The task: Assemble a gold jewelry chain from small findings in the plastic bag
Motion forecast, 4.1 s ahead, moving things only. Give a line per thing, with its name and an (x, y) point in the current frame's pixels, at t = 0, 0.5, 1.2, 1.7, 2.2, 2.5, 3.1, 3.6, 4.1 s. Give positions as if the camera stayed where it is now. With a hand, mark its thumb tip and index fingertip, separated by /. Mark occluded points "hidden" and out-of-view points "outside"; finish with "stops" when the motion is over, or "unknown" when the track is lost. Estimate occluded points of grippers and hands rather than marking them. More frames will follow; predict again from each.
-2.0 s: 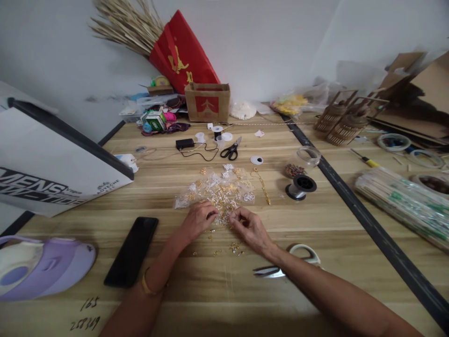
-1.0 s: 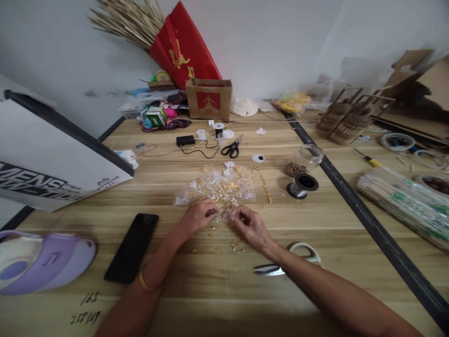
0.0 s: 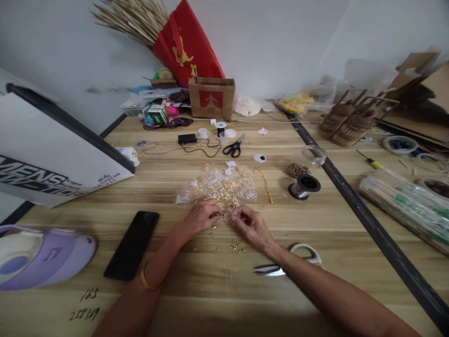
right hand: (232, 218)/(233, 221) (232, 218)/(233, 221) (233, 218)/(233, 221) (233, 217)/(234, 220) (233, 215)/(235, 218) (234, 215)/(235, 218) (234, 215)/(235, 218) (236, 212)/(238, 215) (239, 209)/(240, 211)

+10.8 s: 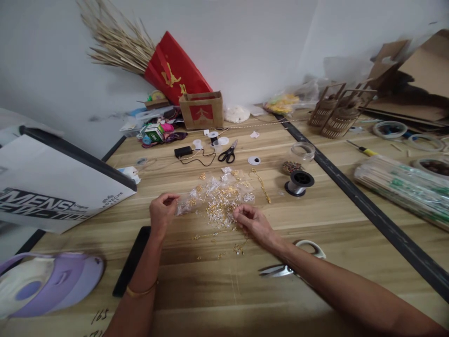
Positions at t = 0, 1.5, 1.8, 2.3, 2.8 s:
left hand: (177, 199)/(179, 197) (167, 197)/(169, 196) (168, 198)/(170, 197) (165, 196)/(167, 196) (210, 205)/(211, 206)

